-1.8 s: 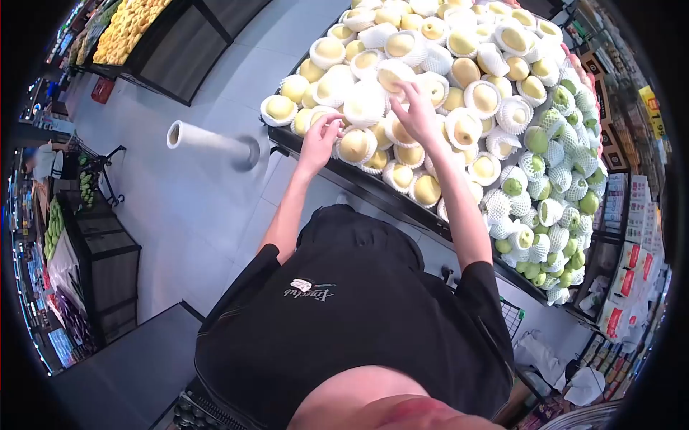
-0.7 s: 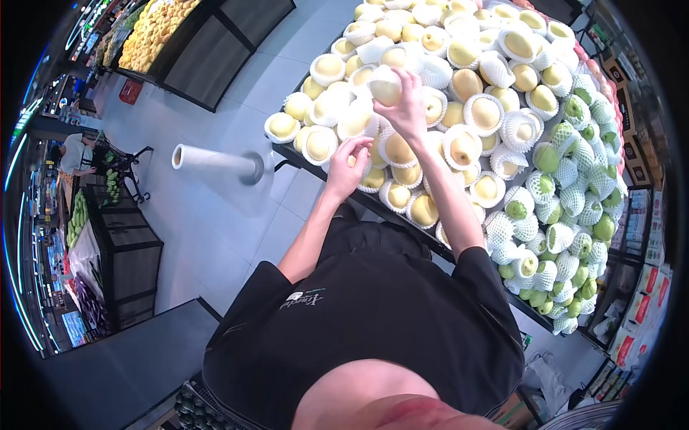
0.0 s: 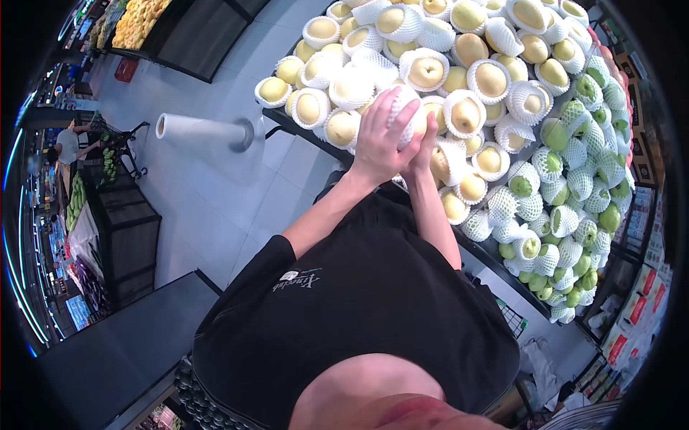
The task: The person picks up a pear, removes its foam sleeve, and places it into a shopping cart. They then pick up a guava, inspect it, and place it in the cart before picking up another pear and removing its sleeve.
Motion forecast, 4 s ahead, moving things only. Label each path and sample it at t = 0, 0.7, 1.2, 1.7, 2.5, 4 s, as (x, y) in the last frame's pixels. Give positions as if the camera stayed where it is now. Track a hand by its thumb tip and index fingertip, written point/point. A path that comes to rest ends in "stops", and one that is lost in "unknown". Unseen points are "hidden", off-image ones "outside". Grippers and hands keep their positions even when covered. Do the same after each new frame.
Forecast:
yellow pear: (402, 116) (419, 128) (390, 113) (368, 124) (377, 117) (393, 133)
white foam net sleeve: (402, 115) (414, 115) (450, 102) (444, 78) (426, 85) (426, 85)
left hand: (418, 132)/(412, 100) (424, 154)/(433, 128) (376, 102)/(403, 96) (342, 96)/(374, 90) (401, 137)/(380, 95) (387, 128)/(394, 110)
right hand: (432, 115)/(400, 100) (450, 126)/(416, 110) (466, 99)/(466, 90) (433, 85)/(440, 65) (433, 130)/(447, 105) (380, 154)/(400, 116)

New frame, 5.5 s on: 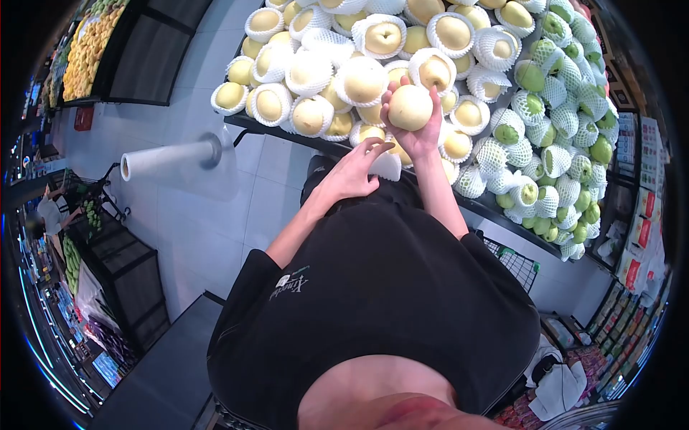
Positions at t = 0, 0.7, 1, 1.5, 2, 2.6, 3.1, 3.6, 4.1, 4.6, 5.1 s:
yellow pear: (410, 107) (391, 125) (393, 112) (392, 103) (371, 100) (357, 104) (361, 116) (365, 147) (375, 209) (455, 268) (497, 297)
white foam net sleeve: (384, 164) (352, 105) (360, 94) (360, 85) (357, 92) (352, 97) (358, 113) (362, 151) (370, 214) (456, 274) (498, 301)
left hand: (379, 179)/(394, 145) (345, 101)/(335, 88) (361, 108)/(361, 95) (365, 105)/(348, 72) (376, 118)/(346, 68) (358, 113)/(346, 83) (358, 130)/(338, 84) (347, 180)/(334, 140) (359, 246)/(349, 206) (397, 265)/(402, 243) (339, 283)/(331, 281)
right hand: (439, 92)/(405, 80) (365, 150)/(394, 96) (364, 130)/(400, 82) (367, 116)/(399, 79) (370, 127)/(394, 75) (383, 109)/(385, 100) (407, 98)/(395, 65) (398, 138)/(355, 122) (403, 235)/(386, 203) (485, 302)/(476, 274) (513, 313)/(510, 301)

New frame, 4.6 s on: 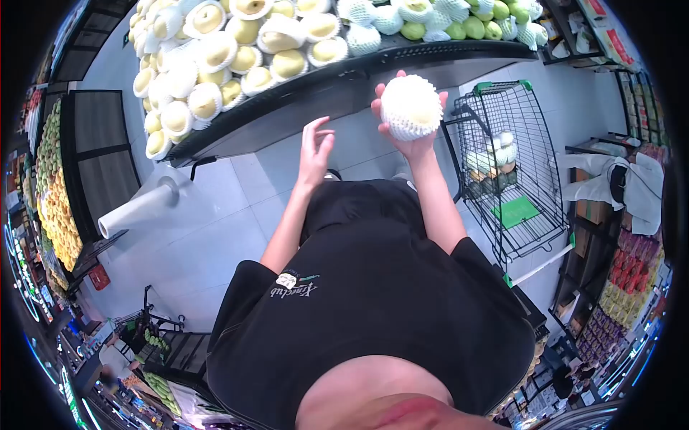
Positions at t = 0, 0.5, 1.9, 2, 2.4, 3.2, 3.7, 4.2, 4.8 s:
yellow pear: (411, 109) (513, 135) (507, 140) (507, 140) (507, 140) hidden hidden hidden hidden
white foam net sleeve: (411, 109) (514, 136) (507, 140) (507, 140) (507, 140) hidden hidden hidden hidden
yellow pear: (156, 29) (156, 29) (156, 29) (156, 29) (156, 29) (156, 29) (160, 30) (126, 33) (133, 83)
white foam net sleeve: (160, 26) (160, 26) (160, 26) (160, 26) (160, 26) (160, 26) (164, 25) (127, 28) (134, 81)
left hand: (335, 137)/(327, 120) (351, 225)/(346, 231) (347, 258)/(348, 262) (344, 257)/(344, 259) (311, 244)/(314, 245) (289, 215)/(292, 214) (267, 199)/(270, 199) (182, 131)/(182, 123) (120, 97)/(119, 84)
right hand: (449, 94)/(401, 74) (535, 129)/(523, 123) (509, 142)/(509, 138) (509, 144)/(507, 139) (287, 121)/(279, 120) (166, 78)/(154, 65) (179, 24)/(151, 35) (119, 23)/(126, 19) (131, 70)/(142, 53)

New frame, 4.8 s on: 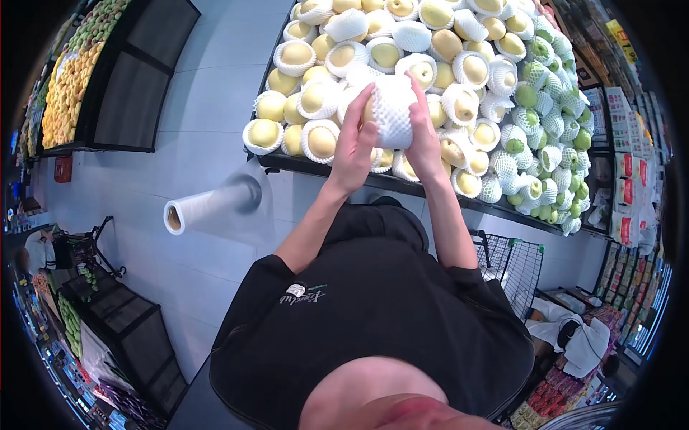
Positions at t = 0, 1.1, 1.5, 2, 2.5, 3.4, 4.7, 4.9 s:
yellow pear: (388, 112) (448, 112) (494, 128) (482, 115) (481, 114) (485, 108) (482, 101) (473, 103)
white foam net sleeve: (392, 112) (415, 85) (413, 85) (407, 98) (400, 96) stops
left hand: (390, 129)/(368, 87) (377, 82)/(364, 59) (387, 88)/(378, 68) (371, 99)/(379, 95) (366, 97)/(371, 92) stops
right hand: (411, 106)/(405, 79) (468, 103)/(435, 90) (450, 137)/(485, 104) (489, 102)/(465, 87) (484, 100)/(463, 85) (504, 115)/(459, 86) (507, 99)/(455, 83) (488, 99)/(445, 85)

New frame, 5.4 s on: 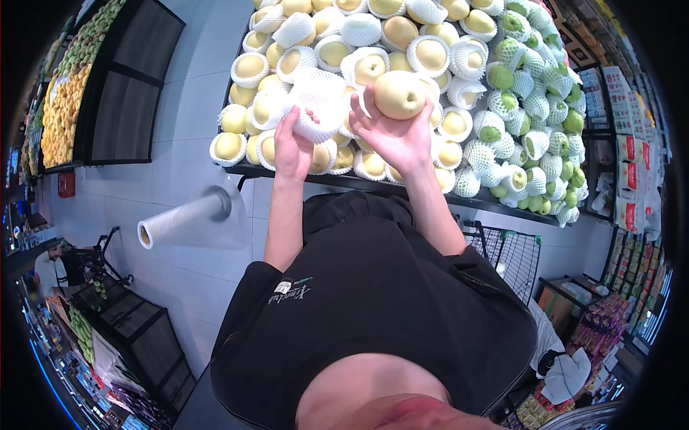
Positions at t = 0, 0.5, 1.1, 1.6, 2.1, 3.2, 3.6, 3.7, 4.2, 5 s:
yellow pear: (399, 95) (384, 107) (361, 115) (363, 114) (373, 124) (336, 127) (352, 140) (353, 147) (355, 163) (348, 139)
white foam net sleeve: (318, 105) (326, 108) (334, 114) (344, 114) (365, 126) (332, 127) (346, 140) (349, 147) (347, 164) (339, 138)
left hand: (292, 109)/(302, 106) (310, 111)/(319, 93) (335, 130)/(329, 99) (331, 131)/(338, 106) (349, 149)/(344, 118) (310, 132)/(308, 101) (333, 144)/(334, 109) (331, 152)/(338, 115) (350, 181)/(345, 117) (329, 166)/(307, 110)
right hand: (428, 92)/(374, 85) (422, 98)/(367, 83) (351, 135)/(368, 89) (365, 130)/(369, 83) (414, 119)/(371, 90) (353, 111)/(344, 97) (357, 103)/(349, 101) (356, 107)/(351, 106) (349, 129)/(353, 125) (378, 128)/(358, 123)

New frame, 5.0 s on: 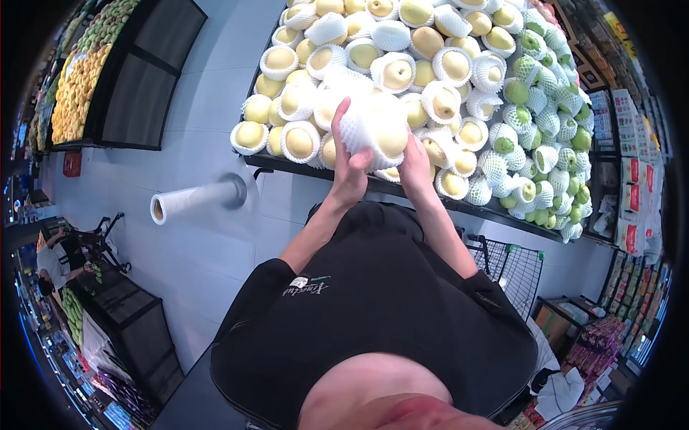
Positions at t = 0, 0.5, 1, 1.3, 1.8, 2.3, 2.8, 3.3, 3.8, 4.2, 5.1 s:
yellow pear: (382, 131) (403, 137) (389, 145) (372, 142) (348, 145) (373, 171) (405, 240) (432, 317) (471, 347) (507, 350) (515, 288)
white foam net sleeve: (374, 130) (396, 131) (381, 133) (366, 130) (344, 135) (373, 163) (409, 240) (433, 318) (470, 348) (506, 351) (515, 290)
left hand: (369, 151)/(347, 100) (406, 173)/(372, 114) (375, 151)/(358, 117) (364, 160)/(348, 114) (350, 164)/(335, 122) (362, 187)/(358, 136) (407, 270)/(413, 220) (427, 340)/(418, 293) (346, 306)/(349, 296) (324, 332)/(324, 336) (496, 284)/(487, 275)
right hand: (409, 125)/(389, 120) (412, 144)/(421, 111) (408, 158)/(409, 108) (371, 166)/(403, 107) (374, 130)/(371, 113) (393, 176)/(400, 139) (430, 220)/(392, 211) (436, 326)/(440, 287) (484, 356)/(474, 337) (514, 360)/(513, 342) (522, 290)/(517, 283)

